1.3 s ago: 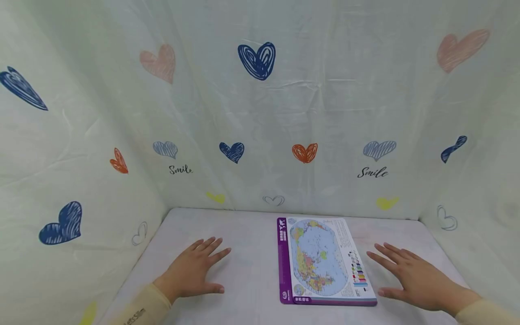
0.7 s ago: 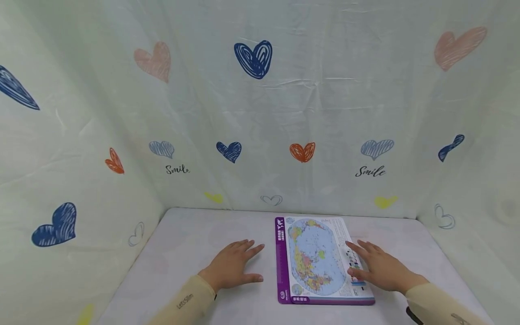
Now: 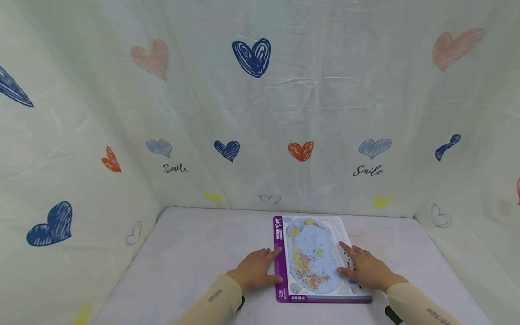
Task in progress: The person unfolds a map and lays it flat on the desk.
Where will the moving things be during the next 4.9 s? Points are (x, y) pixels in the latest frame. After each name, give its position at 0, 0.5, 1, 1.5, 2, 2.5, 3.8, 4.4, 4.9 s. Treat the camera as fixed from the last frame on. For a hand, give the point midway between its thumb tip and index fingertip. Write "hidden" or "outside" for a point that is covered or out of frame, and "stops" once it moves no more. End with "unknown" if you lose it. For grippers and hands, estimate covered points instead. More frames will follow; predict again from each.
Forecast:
purple-edged folding world map: (318, 258) (318, 258) (317, 255) (315, 257) (315, 256) (314, 256) (312, 253) (309, 252) (307, 251)
left hand: (280, 267) (279, 260) (278, 259) (275, 260) (275, 261) (273, 260) (264, 259) (254, 257) (247, 256)
right hand: (339, 261) (344, 255) (346, 251) (342, 254) (342, 252) (343, 251) (345, 248) (347, 246) (349, 246)

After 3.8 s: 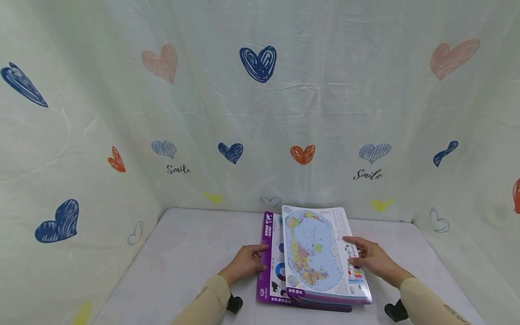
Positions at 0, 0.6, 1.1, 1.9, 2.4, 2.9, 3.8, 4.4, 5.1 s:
purple-edged folding world map: (313, 255) (309, 254) (307, 253) (303, 251) (301, 250) (298, 250) (290, 249) (287, 251) (284, 256)
left hand: (265, 260) (255, 259) (248, 258) (233, 259) (220, 260) (207, 260) (187, 259) (181, 260) (172, 260)
right hand: (345, 251) (347, 249) (349, 249) (353, 247) (358, 247) (363, 248) (371, 251) (375, 253) (384, 255)

